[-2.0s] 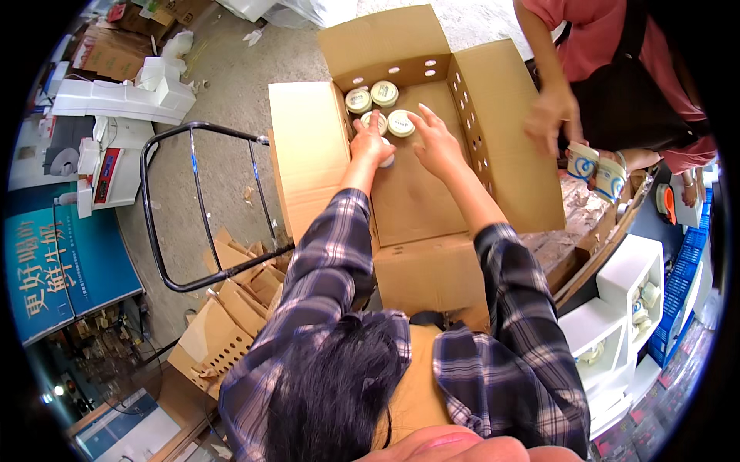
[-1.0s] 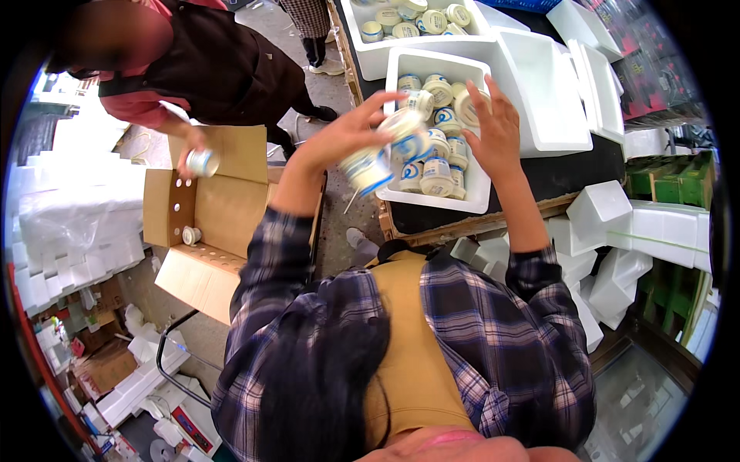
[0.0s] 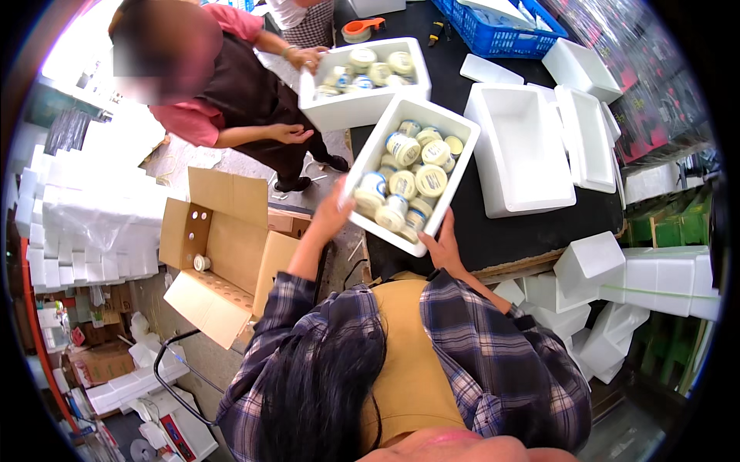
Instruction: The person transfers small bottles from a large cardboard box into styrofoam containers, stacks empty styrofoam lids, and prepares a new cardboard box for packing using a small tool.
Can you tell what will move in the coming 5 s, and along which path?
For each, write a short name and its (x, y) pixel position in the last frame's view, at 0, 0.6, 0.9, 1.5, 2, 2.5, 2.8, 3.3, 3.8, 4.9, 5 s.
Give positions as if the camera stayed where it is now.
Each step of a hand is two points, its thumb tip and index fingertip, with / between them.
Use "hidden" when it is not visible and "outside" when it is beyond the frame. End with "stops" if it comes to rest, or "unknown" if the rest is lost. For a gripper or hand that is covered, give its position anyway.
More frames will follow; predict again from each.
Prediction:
cardboard box with vent holes: (228, 252) (228, 252) (228, 252) (228, 252) (228, 252) (228, 252) (228, 252) (228, 252) (197, 264) (184, 250) (185, 245)
white styrofoam container: (409, 171) (386, 77) stops
white styrofoam container: (520, 148) (520, 148) (483, 171) (313, 223) (370, 191) (416, 181) (390, 208) (237, 270) stops
small yogurt bottle: (201, 263) (201, 263) (201, 263) (196, 271) (210, 267) (338, 198) (449, 161) hidden hidden hidden hidden
handful of small yogurt bottles: (382, 202) (364, 83) hidden hidden hidden hidden hidden hidden hidden hidden hidden
left hand: (353, 201)/(341, 173) (343, 188)/(341, 177) (300, 255)/(301, 247) (219, 264)/(203, 261) (214, 267)/(206, 265) (339, 207)/(336, 195) (405, 156)/(398, 147) (254, 365)/(250, 363) (166, 304)/(158, 295) (183, 271)/(183, 272) (182, 267)/(183, 270)
right hand: (420, 231)/(439, 203) (483, 156)/(494, 132) (465, 208)/(477, 192) (373, 242)/(368, 212) (410, 278)/(427, 250) (427, 245)/(445, 239) (423, 241)/(438, 228) (321, 230)/(310, 212) (196, 222)/(193, 205) (186, 262)/(183, 257) (187, 259)/(183, 253)

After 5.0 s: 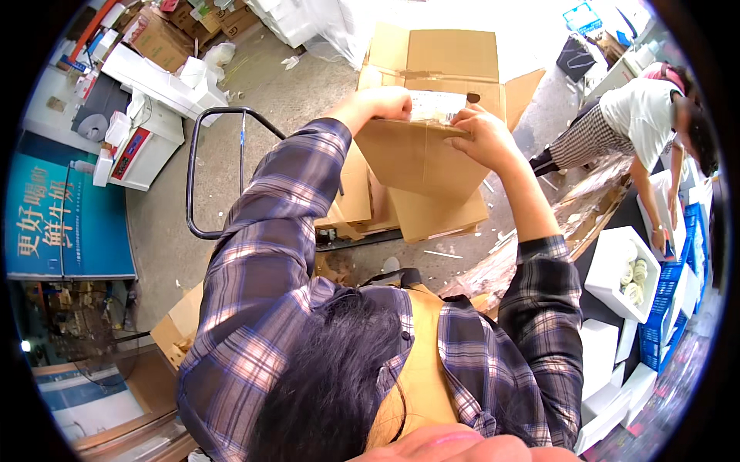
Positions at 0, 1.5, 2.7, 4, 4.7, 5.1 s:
cardboard box with vent holes: (437, 112) (484, 116) (517, 203) (255, 183) (216, 284) (216, 284)
cardboard box with vent holes: (439, 210) (439, 210) (439, 210) (439, 210) (439, 210) (426, 184)
left hand: (409, 116)/(401, 117) (303, 251)/(306, 254) (460, 172)/(450, 153) (232, 248)/(230, 237) (253, 270)/(239, 276) (341, 193)/(331, 192)
right hand: (452, 143)/(454, 132) (558, 104)/(554, 102) (464, 218)/(474, 208) (455, 67)/(463, 55) (521, 180)/(524, 169) (477, 225)/(487, 225)

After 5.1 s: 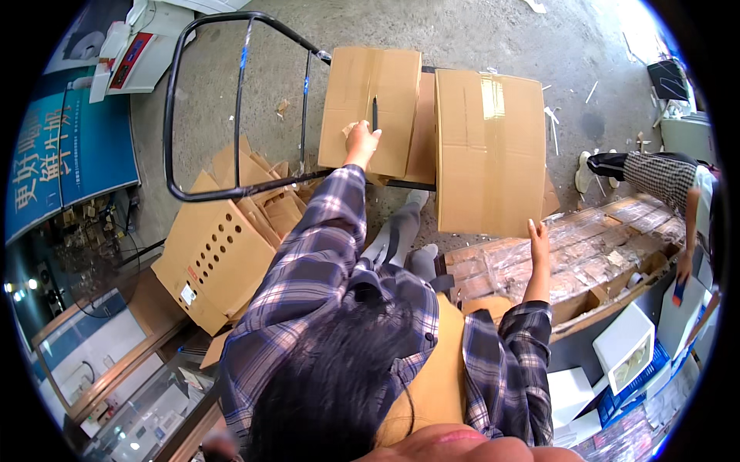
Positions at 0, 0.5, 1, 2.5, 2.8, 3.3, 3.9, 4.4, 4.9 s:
cardboard box with vent holes: (490, 152) (474, 156) (469, 154) (461, 142) (467, 150) (462, 147) (462, 145) (472, 154) (476, 150)
thin black box cutter: (375, 113) (379, 104) (489, 83) (467, 248) (486, 77) (443, 70) (461, 226) (346, 100) (355, 106)
left hand: (380, 132)/(368, 127) (375, 115)/(367, 112) (471, 86)/(475, 79) (447, 254)/(460, 240) (470, 75)/(480, 71) (433, 70)/(443, 69) (439, 226)/(460, 224) (350, 121)/(344, 100) (466, 163)/(476, 152)
right hand: (529, 220)/(537, 219) (517, 222)/(519, 230) (507, 217)/(509, 221) (504, 204)/(511, 210) (504, 212)/(509, 215) (504, 214)/(507, 214) (504, 204)/(512, 207) (483, 186)/(483, 170) (477, 179)/(481, 178)

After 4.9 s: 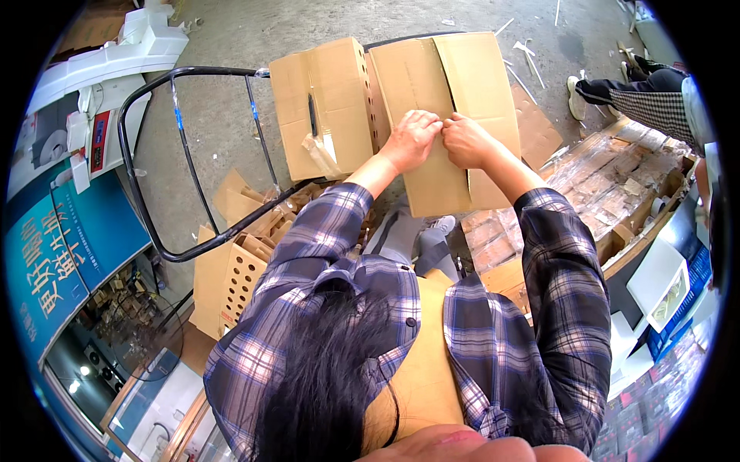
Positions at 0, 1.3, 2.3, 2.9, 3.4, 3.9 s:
cardboard box with vent holes: (445, 121) (446, 154) (447, 134) stops
pair of small yogurt bottles: hidden (491, 190) (491, 190) (492, 185) (475, 197) (469, 196)
left hand: (435, 140)/(441, 125) (403, 125)/(396, 104) (409, 128)/(406, 111) (418, 181)/(410, 172) (422, 226)/(432, 188) (421, 212)/(435, 181)
right hand: (454, 152)/(458, 149) (499, 223)/(509, 227) (507, 205)/(499, 217) (513, 186)/(515, 177) (470, 213)/(477, 175) (473, 220)/(480, 183)

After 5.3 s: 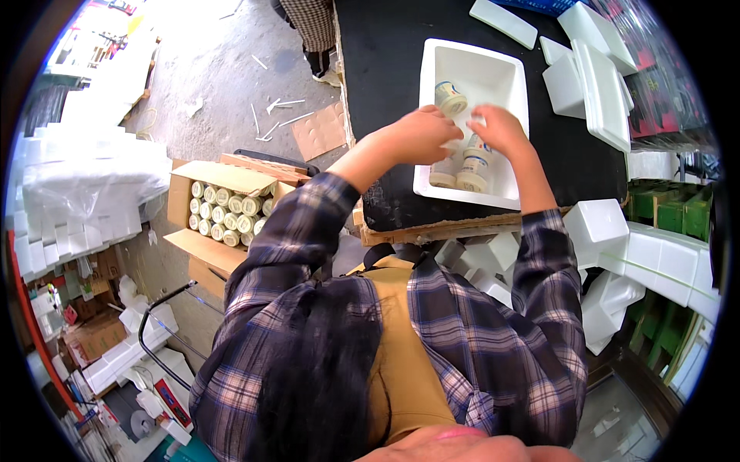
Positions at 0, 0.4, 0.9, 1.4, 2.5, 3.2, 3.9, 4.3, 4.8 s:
pair of small yogurt bottles: hidden hidden (270, 230) (268, 228) (242, 250) (297, 216) (362, 129) (437, 91) (436, 101)
pair of small yogurt bottles: hidden hidden (278, 199) (284, 193) (249, 225) (471, 121) (461, 95) stops
left hand: (445, 152)/(459, 139) (287, 230)/(289, 225) (254, 232)/(245, 238) (263, 234)/(266, 239) (239, 256)/(243, 235) (290, 244)/(290, 195) (372, 170)/(364, 96) (437, 112)/(447, 74) (440, 114)/(437, 98)
right hand: (470, 127)/(473, 114) (435, 114)/(429, 90) (356, 110)/(342, 100) (277, 176)/(285, 179) (249, 226)/(245, 211) (471, 126)/(457, 108) (448, 109)/(443, 105) (462, 122)/(453, 113) (467, 93)/(463, 90)

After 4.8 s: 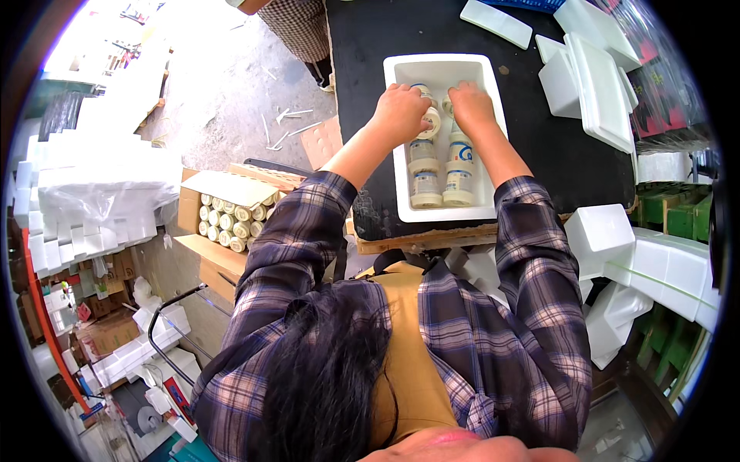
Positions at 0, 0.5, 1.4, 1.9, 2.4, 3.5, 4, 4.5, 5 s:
handful of small yogurt bottles: hidden hidden hidden (252, 211) (246, 229) (244, 242) (279, 174) (453, 129) (447, 123)
small yogurt bottle: hidden hidden hidden hidden (266, 195) (245, 220) (308, 141) (507, 154) (439, 180)
left hand: (427, 124)/(424, 107) (446, 93)/(450, 84) (235, 231)/(235, 227) (246, 217)/(241, 216) (249, 237)/(238, 226) (244, 238)/(236, 231) (293, 194)/(261, 138) (459, 156)/(460, 103) (383, 121)/(386, 88)
right hand: (458, 100)/(455, 97) (467, 105)/(464, 105) (114, 314)/(112, 331) (132, 301)/(132, 319) (268, 199)/(263, 184) (249, 216)/(249, 216) (327, 148)/(318, 137) (524, 168)/(523, 163) (452, 182)/(448, 168)

